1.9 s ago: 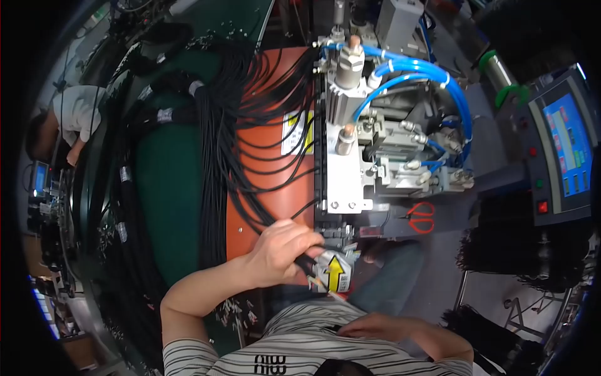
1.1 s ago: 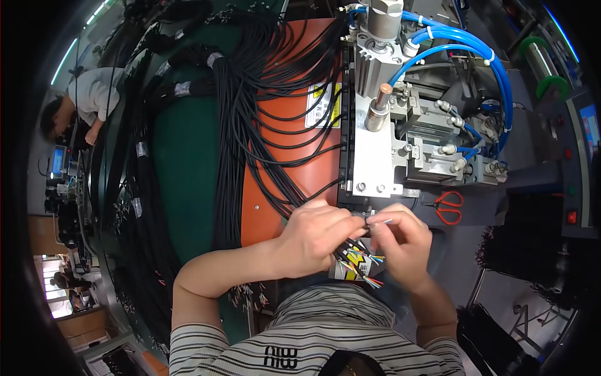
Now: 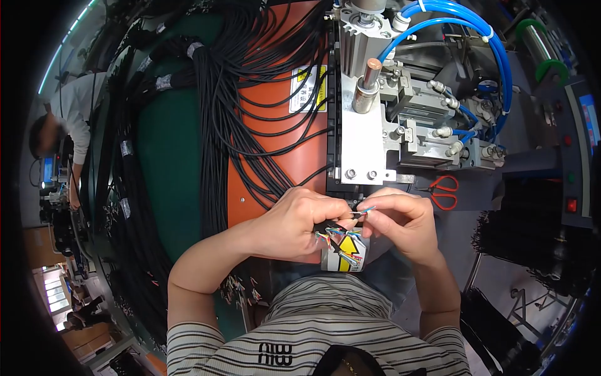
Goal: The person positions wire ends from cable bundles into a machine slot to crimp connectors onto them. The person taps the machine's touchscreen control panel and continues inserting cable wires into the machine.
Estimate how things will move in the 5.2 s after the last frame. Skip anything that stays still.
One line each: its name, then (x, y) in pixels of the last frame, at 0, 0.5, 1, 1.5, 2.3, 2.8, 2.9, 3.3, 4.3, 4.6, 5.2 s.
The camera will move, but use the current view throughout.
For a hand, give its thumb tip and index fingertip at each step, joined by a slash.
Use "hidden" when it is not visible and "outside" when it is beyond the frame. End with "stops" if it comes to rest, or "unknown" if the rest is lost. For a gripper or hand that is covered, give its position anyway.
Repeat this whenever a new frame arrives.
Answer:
bunch of black cables with colored wire ends: (324, 228) (339, 245) (344, 248) (352, 244) (310, 244) (332, 235) (338, 241) (331, 236) stops
black cable with colored wire ends: (355, 214) (363, 202) (365, 199) (367, 200) (307, 170) stops
black cable with colored wire ends: hidden hidden hidden hidden (355, 220) (364, 208) (365, 214) (354, 208) (359, 209) stops
left hand: (340, 238)/(343, 225) (339, 236)/(358, 202) (343, 230)/(364, 202) (349, 226)/(359, 205) (336, 229)/(343, 214) (350, 216)/(357, 205) (351, 221)/(357, 208) (349, 225)/(349, 214) (355, 223)/(349, 214) stops
right hand: (368, 216)/(358, 203) (373, 209)/(377, 208) (374, 208)/(375, 201) (373, 204)/(376, 201) (358, 227)/(358, 214) (379, 209)/(368, 198) (376, 214)/(363, 200) (359, 217)/(357, 197) (364, 216)/(363, 211) (371, 209)/(376, 202) (372, 213)/(366, 202)

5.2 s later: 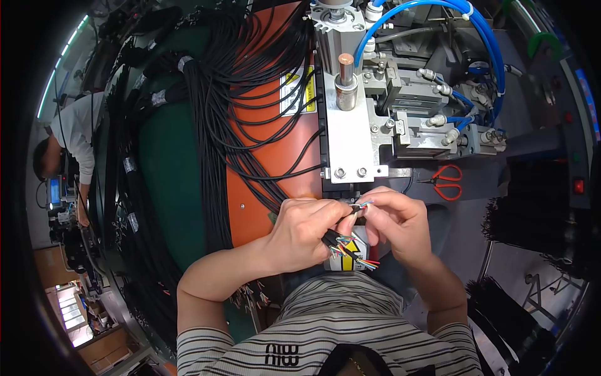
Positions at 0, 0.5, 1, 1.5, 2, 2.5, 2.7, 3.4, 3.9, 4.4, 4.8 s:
bunch of black cables with colored wire ends: (331, 239) (333, 240) (341, 249) (339, 242) (351, 247) (351, 246) (316, 238) (314, 233) (311, 240) (341, 249) (336, 244)
black cable with colored wire ends: (355, 208) (355, 208) (356, 206) (359, 199) (363, 197) (364, 197) (345, 200) (301, 180) stops
black cable with colored wire ends: hidden hidden hidden hidden hidden hidden hidden (335, 214) (346, 214) (360, 208) (356, 212)
left hand: (352, 224)/(347, 217) (350, 228)/(346, 219) (342, 237)/(350, 217) (338, 227)/(354, 199) (346, 223)/(356, 203) (343, 224)/(355, 203) (322, 221)/(335, 201) (331, 216)/(327, 205) (335, 225)/(338, 212) (352, 221)/(356, 213) (350, 220)/(349, 213)
right hand: (368, 211)/(362, 200) (368, 210)/(360, 206) (367, 210)/(370, 206) (372, 203)/(374, 201) (373, 204)/(375, 200) (372, 199)/(373, 197) (372, 200)/(374, 198) (351, 229)/(348, 214) (358, 217)/(356, 202) (361, 216)/(360, 200) (370, 221)/(370, 202)

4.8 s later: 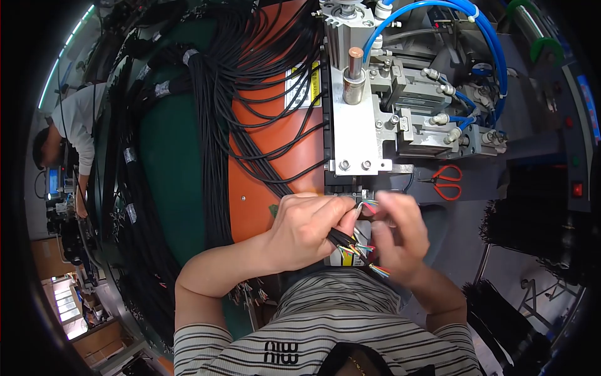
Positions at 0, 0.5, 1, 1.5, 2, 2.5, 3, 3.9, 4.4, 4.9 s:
bunch of black cables with colored wire ends: (338, 238) (344, 245) (342, 239) (346, 238) (351, 233) (348, 235) (350, 234) (329, 240) (357, 240) (341, 235)
black cable with colored wire ends: (359, 206) (361, 210) (362, 196) (363, 194) (365, 191) (363, 193) (364, 191) (305, 170) stops
black cable with colored wire ends: hidden hidden hidden hidden hidden hidden hidden (355, 217) (367, 212) (359, 205)
left hand: (352, 214)/(352, 206) (354, 220)/(354, 214) (339, 220)/(355, 195) (339, 224)/(362, 197) (341, 219)/(360, 192) (341, 218)/(359, 197) (341, 218)/(361, 198) (341, 226)/(344, 207) (348, 224)/(356, 210) (353, 217)/(351, 210)
right hand: (372, 215)/(373, 196) (367, 210)/(365, 202) (372, 200)/(377, 199) (370, 200)/(375, 196) (376, 194)/(378, 191) (370, 193)/(371, 190) (374, 194)/(376, 190) (371, 211)/(366, 202) stops

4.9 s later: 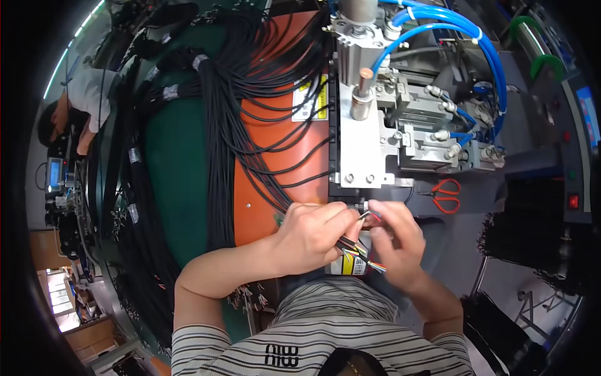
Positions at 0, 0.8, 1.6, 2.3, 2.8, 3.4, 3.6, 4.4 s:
bunch of black cables with colored wire ends: (344, 243) (346, 251) (356, 246) (315, 235) (324, 241) (325, 233) (328, 236) (325, 227)
black cable with colored wire ends: (362, 215) (364, 211) (367, 203) (330, 195) (312, 181) stops
left hand: (356, 226)/(354, 221) (346, 230)/(359, 213) (344, 231)/(366, 206) (315, 214)/(323, 195) (349, 225)/(347, 216) (353, 219)/(349, 213) (353, 220)/(349, 213) (353, 221)/(354, 216)
right hand: (371, 222)/(368, 203) (371, 215)/(377, 211) (377, 211)/(379, 207) (378, 211)/(380, 206) (380, 221)/(371, 206) (383, 216)/(381, 195) (382, 213)/(380, 195) (373, 214)/(369, 203)

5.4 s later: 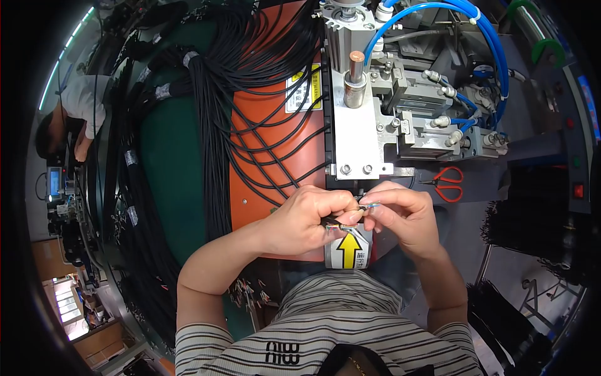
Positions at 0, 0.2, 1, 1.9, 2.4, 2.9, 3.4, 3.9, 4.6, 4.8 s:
bunch of black cables with colored wire ends: (329, 223) (335, 225) (355, 236) (354, 234) (357, 235) (313, 231) (332, 238) (336, 240) (336, 237) (334, 236)
black cable with colored wire ends: (362, 208) (360, 203) (366, 195) (365, 194) (367, 194) (345, 192) (307, 173) stops
left hand: (352, 226)/(346, 219) (345, 225)/(347, 218) (346, 224)/(363, 199) (344, 226)/(361, 200) (349, 220)/(358, 200) (304, 214)/(323, 195) (354, 222)/(356, 208) (354, 218)/(356, 210) (354, 216)/(353, 216) (353, 217)/(350, 218)
right hand: (370, 212)/(360, 200) (367, 209)/(368, 201) (375, 205)/(383, 205) (376, 206)/(378, 202) (377, 196)/(379, 197) (378, 203)/(379, 195) (381, 205)/(375, 208) (374, 207)/(366, 210) (364, 214)/(364, 194) (364, 221)/(366, 196)

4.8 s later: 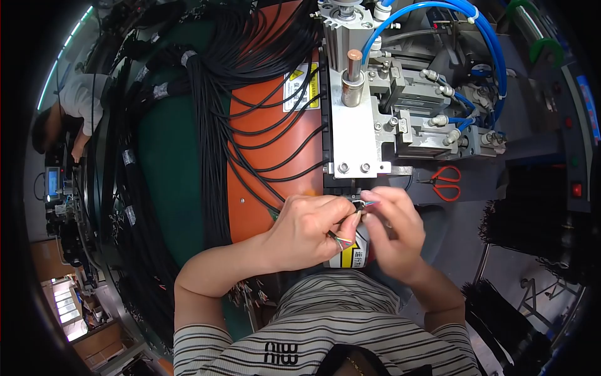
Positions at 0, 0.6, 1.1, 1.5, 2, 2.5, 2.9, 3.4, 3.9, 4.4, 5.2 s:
bunch of black cables with colored wire ends: (332, 235) (327, 229) (324, 224) (333, 233) (348, 237) (357, 238) hidden hidden hidden hidden hidden
black cable with colored wire ends: (359, 204) (359, 203) (358, 207) (356, 207) (363, 195) (365, 193) (354, 196) (306, 172) stops
black cable with colored wire ends: hidden hidden hidden hidden hidden hidden hidden (324, 226) (356, 201) stops
left hand: (351, 216)/(348, 217) (351, 217)/(348, 217) (347, 222)/(342, 224) (345, 225)/(342, 225) (342, 223)/(361, 198) (347, 220)/(363, 197) (330, 215)/(353, 196) (324, 209)/(331, 194) (340, 213)/(344, 202) (351, 211)/(348, 206) (351, 213)/(347, 209)
right hand: (362, 220)/(364, 194) (375, 208)/(361, 202) (369, 208)/(359, 199) (362, 211)/(364, 205) (373, 200)/(373, 197) (374, 197)/(375, 194) (370, 198)/(374, 196) (354, 228)/(353, 209) (372, 210)/(362, 197) (354, 211)/(355, 190) (368, 210)/(370, 188)

